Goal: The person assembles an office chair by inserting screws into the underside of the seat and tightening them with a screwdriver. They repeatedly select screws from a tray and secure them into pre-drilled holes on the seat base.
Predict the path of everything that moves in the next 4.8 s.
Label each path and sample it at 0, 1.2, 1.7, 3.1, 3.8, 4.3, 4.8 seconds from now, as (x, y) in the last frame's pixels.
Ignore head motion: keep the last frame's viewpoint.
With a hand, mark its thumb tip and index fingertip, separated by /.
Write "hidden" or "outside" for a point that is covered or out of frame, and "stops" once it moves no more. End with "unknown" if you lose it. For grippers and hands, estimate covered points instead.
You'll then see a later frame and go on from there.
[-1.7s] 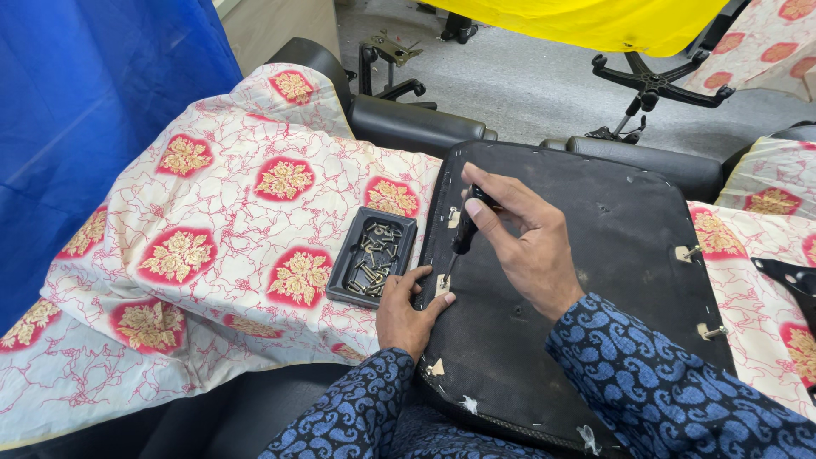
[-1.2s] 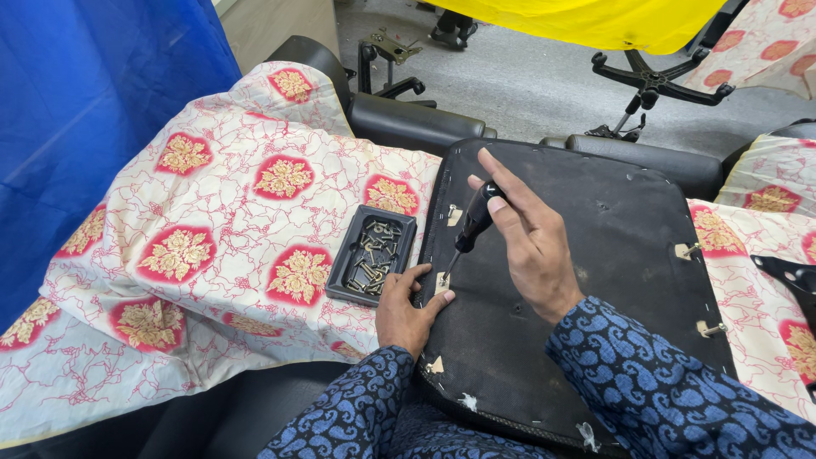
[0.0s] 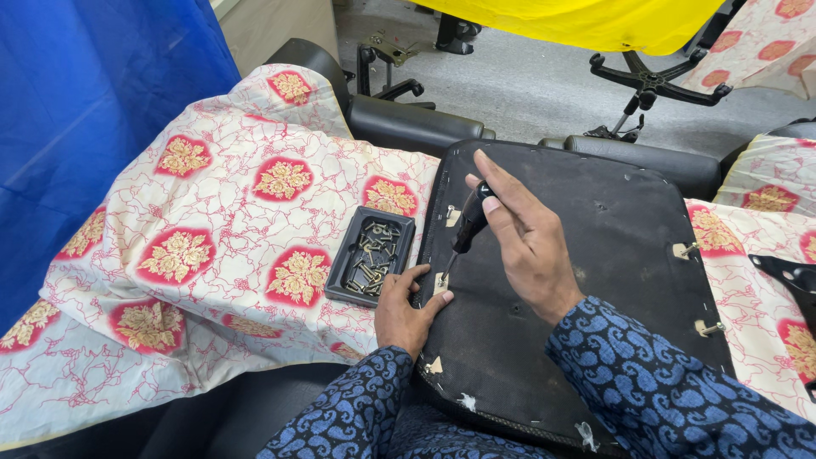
black-handled screwdriver: (467, 229) (468, 243) (473, 243) (480, 239) (469, 243) stops
right hand: (486, 202)/(479, 159) (473, 218)/(472, 190) (485, 220)/(480, 184) (507, 211)/(496, 175) (478, 221)/(475, 185) (475, 217)/(468, 176) (479, 214)/(483, 172)

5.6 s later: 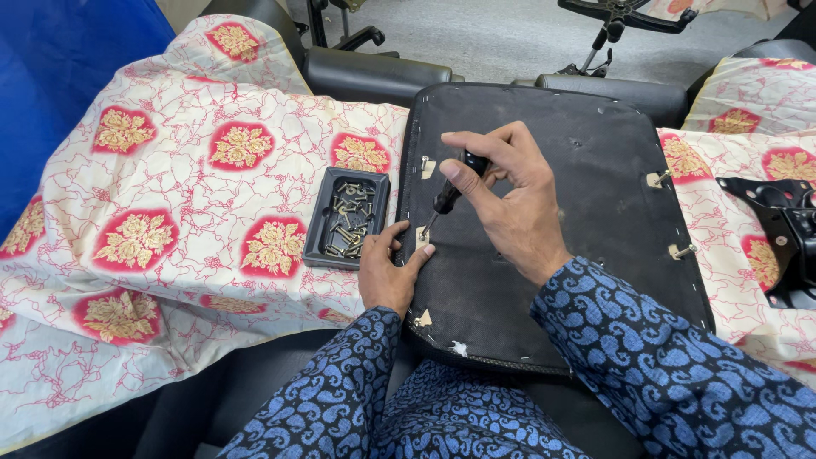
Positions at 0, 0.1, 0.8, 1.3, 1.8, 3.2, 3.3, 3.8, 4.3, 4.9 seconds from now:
right hand: (447, 170)/(446, 143) (459, 160)/(451, 131) (468, 156)/(460, 105) (467, 156)/(461, 102) (471, 156)/(460, 104) (473, 147)/(461, 107) (467, 145)/(461, 92) (460, 144)/(453, 102) (471, 140)/(459, 99) (466, 146)/(462, 102)

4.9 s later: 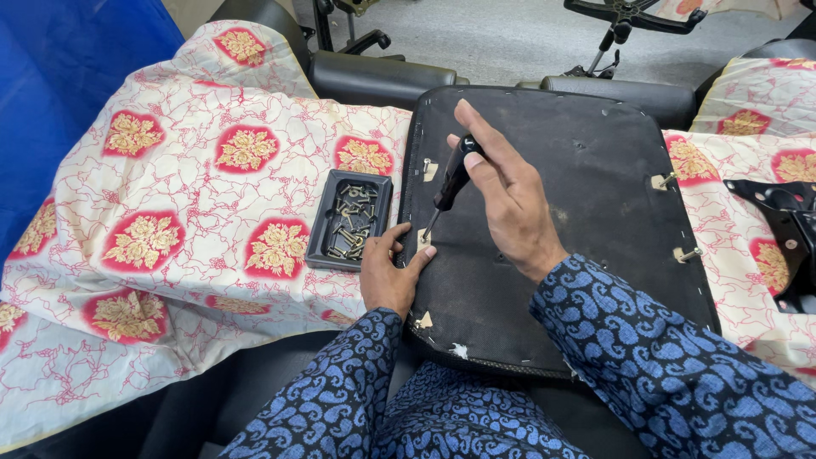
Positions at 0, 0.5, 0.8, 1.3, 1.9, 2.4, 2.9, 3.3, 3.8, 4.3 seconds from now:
right hand: (468, 150)/(464, 106) (464, 149)/(459, 109) (450, 163)/(447, 132) (457, 160)/(454, 131) (469, 160)/(454, 116) (462, 157)/(464, 111) (461, 165)/(456, 118) (459, 156)/(460, 109) (463, 155)/(459, 108) (467, 154)/(457, 111)

